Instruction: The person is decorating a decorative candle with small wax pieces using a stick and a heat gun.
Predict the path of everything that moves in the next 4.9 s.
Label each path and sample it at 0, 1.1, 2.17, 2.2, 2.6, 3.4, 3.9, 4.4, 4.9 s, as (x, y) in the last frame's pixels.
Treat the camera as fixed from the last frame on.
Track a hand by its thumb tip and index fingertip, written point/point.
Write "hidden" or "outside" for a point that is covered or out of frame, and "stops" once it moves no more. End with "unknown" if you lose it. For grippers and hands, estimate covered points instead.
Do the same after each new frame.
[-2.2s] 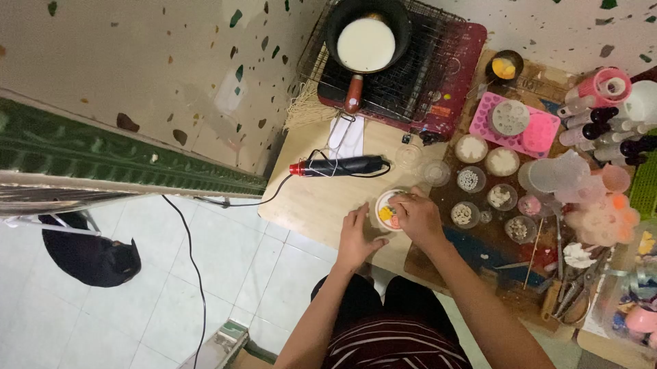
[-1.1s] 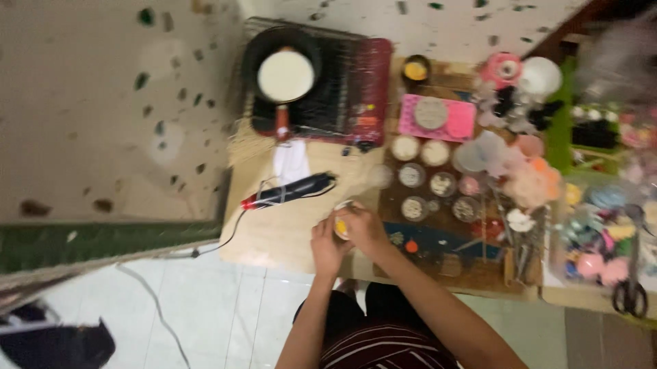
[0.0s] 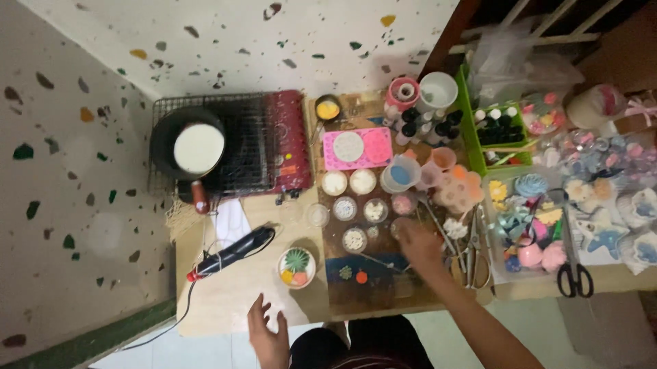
small translucent silicone mold: hidden hidden (407, 276) (407, 277) (407, 286) (397, 291) (392, 289) (392, 286) (386, 268)
small salmon-orange wax decoration: hidden hidden (414, 281) (414, 282) (419, 293) (415, 289) (416, 282) (418, 277) (423, 263)
left hand: (282, 314)/(262, 294) (297, 312)/(289, 301) (394, 281)/(396, 272) (395, 282)/(396, 274) (395, 293)/(399, 293) (396, 306)/(384, 305) (387, 299)/(379, 297) (380, 290)/(375, 291) (374, 266)/(371, 268)
right hand: (400, 231)/(402, 223) (415, 149)/(419, 139) (402, 297)/(422, 260) (398, 299)/(421, 260) (403, 295)/(406, 269) (407, 294)/(409, 269) (408, 289)/(407, 267) (413, 284)/(406, 267) (425, 266)/(415, 254)

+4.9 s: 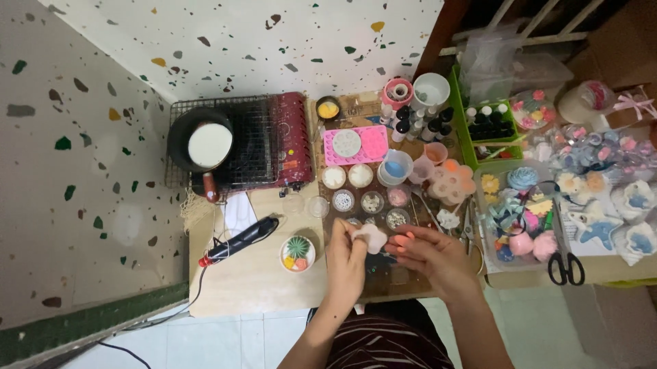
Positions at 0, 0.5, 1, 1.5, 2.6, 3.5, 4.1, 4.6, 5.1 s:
small translucent silicone mold: (371, 238) (366, 146) (375, 150) stops
small salmon-orange wax decoration: (409, 237) (467, 264) (453, 243) (358, 240) (264, 267) (276, 270) (280, 271) (269, 276) (299, 281)
left hand: (360, 236)/(357, 238) (366, 147)/(361, 143) (341, 149)/(345, 155) (281, 279)/(264, 265) (263, 270)/(273, 265) (285, 272)/(283, 267) (288, 271)/(288, 264) (279, 277)/(279, 273) (318, 310)/(310, 288)
right hand: (409, 239)/(402, 229) (471, 267)/(465, 261) (460, 245)/(456, 234) (366, 237)/(357, 233) (271, 264)/(271, 259) (368, 270)/(367, 265) (394, 297)/(393, 291) (365, 298)/(367, 291) (380, 278)/(381, 276)

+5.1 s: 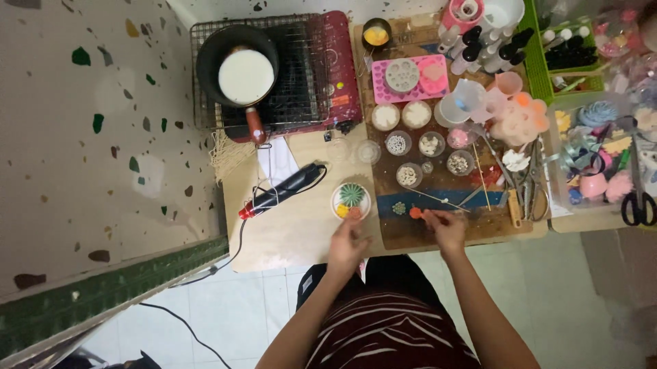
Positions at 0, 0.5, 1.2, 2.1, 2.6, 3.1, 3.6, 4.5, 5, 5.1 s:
white bowl candle with green cactus and wax flowers: (351, 202) (351, 202) (351, 202) (351, 202) (342, 204) (437, 211) (545, 226) (643, 278) (623, 272) (621, 270)
small salmon-orange wax decoration: (354, 215) hidden hidden (436, 217) (436, 217) hidden hidden hidden hidden hidden
thin wooden stick: (439, 200) (430, 193) (432, 211) hidden hidden hidden hidden hidden hidden hidden
left hand: (371, 245)/(362, 223) (366, 229)/(331, 189) (279, 218)/(340, 188) (332, 322)/(327, 318) (295, 259)/(295, 258) (391, 211)/(420, 158) (457, 229)/(492, 170) (537, 294)/(534, 181) (525, 298)/(518, 180) (522, 297)/(517, 181)
right hand: (426, 214)/(426, 213) (437, 199)/(437, 195) (446, 199)/(440, 198) (348, 234)/(366, 186) (338, 226)/(348, 176) (413, 248)/(457, 128) outside outside outside outside

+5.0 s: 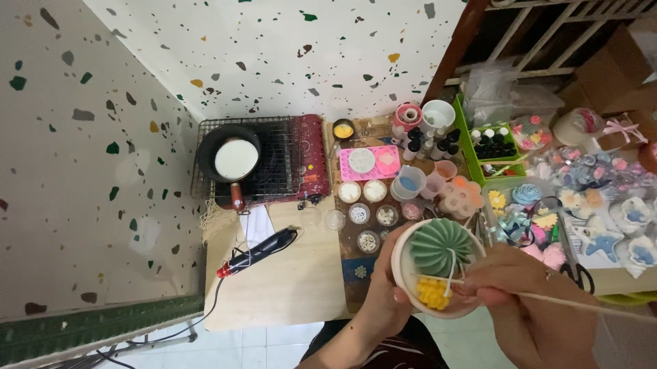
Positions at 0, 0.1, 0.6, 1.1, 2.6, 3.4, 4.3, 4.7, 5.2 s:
white bowl candle with green cactus and wax flowers: (438, 268) (437, 267) (439, 271) (438, 273) (437, 278) (434, 268) (432, 252) stops
thin wooden stick: (534, 296) (532, 293) (503, 281) (505, 282) (514, 292) (506, 327) (553, 321) (493, 315) (495, 317)
left hand: (393, 293)/(417, 224) (392, 292)/(417, 225) (394, 292)/(421, 235) (393, 291)/(419, 232) (390, 301)/(422, 236) (400, 296)/(414, 231) (406, 273)/(399, 221) (392, 262)/(405, 227) (393, 269)/(401, 226)
right hand: (481, 282)/(475, 277) (480, 282)/(477, 274) (445, 275)/(450, 275) (480, 278)/(471, 283) (464, 279)/(464, 287) (455, 300)/(458, 295) (503, 304)/(500, 298) (464, 295)/(468, 284) (459, 295)/(462, 291)

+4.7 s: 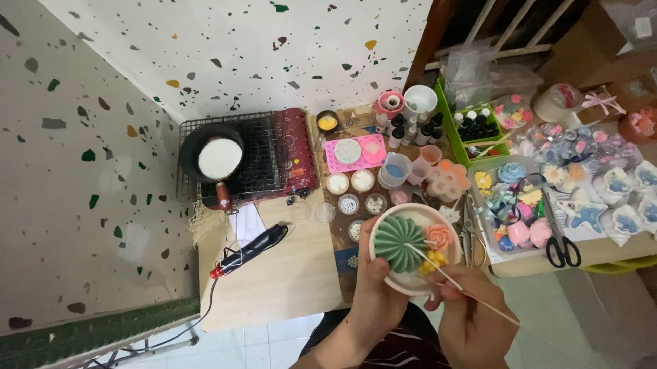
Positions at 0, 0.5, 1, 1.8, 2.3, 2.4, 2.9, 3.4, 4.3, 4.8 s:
thin wooden stick: (483, 302) (484, 304) (481, 303) (473, 291) (466, 328) (459, 331) (469, 298) (461, 318) (481, 314) (473, 318)
left hand: (378, 257)/(391, 220) (379, 264)/(387, 219) (376, 264)/(384, 217) (375, 262)/(386, 217) (371, 261)/(383, 220) (371, 259)/(384, 219) (378, 268)/(381, 221) (379, 272)/(378, 222) stops
right hand: (454, 284)/(457, 273) (448, 284)/(451, 280) (442, 284)/(448, 272) (443, 276)/(447, 268) (434, 295)/(428, 287) (430, 290)/(433, 291) (438, 278)/(434, 272) (430, 283)/(424, 280) (441, 288)/(448, 282) (442, 290)/(445, 282)

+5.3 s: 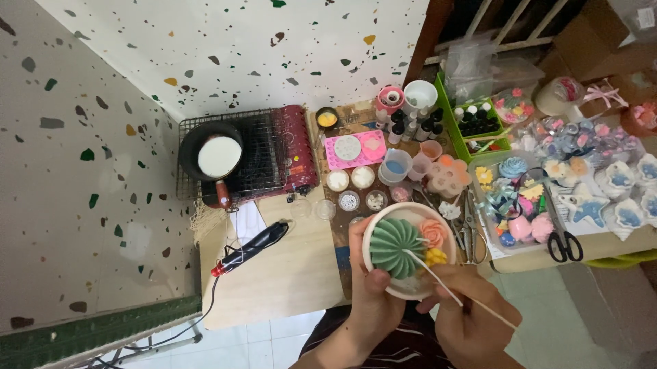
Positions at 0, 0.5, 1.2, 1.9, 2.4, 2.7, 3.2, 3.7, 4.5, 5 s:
white bowl candle with green cactus and wax flowers: (410, 251) (408, 248) (409, 249) (405, 248) (405, 249) (405, 249) (406, 250) (407, 249) (395, 230) (350, 232)
thin wooden stick: (478, 303) (481, 295) (480, 293) (494, 285) (495, 290) (485, 297) (482, 299) (482, 305) (466, 253) (434, 213)
left hand: (378, 271)/(381, 220) (376, 267)/(381, 219) (376, 268)/(382, 218) (373, 264)/(379, 217) (373, 267)/(377, 218) (376, 271)/(377, 218) (378, 271)/(378, 219) (380, 271)/(376, 218) (366, 243)/(370, 204) (314, 245)/(336, 215)
right hand: (443, 282)/(449, 274) (451, 277)/(457, 266) (454, 277)/(456, 268) (452, 272)/(450, 263) (448, 276)/(447, 266) (445, 277)/(450, 269) (447, 277)/(452, 268) (447, 275)/(453, 268) (462, 257)/(464, 246) (437, 248)/(443, 250)

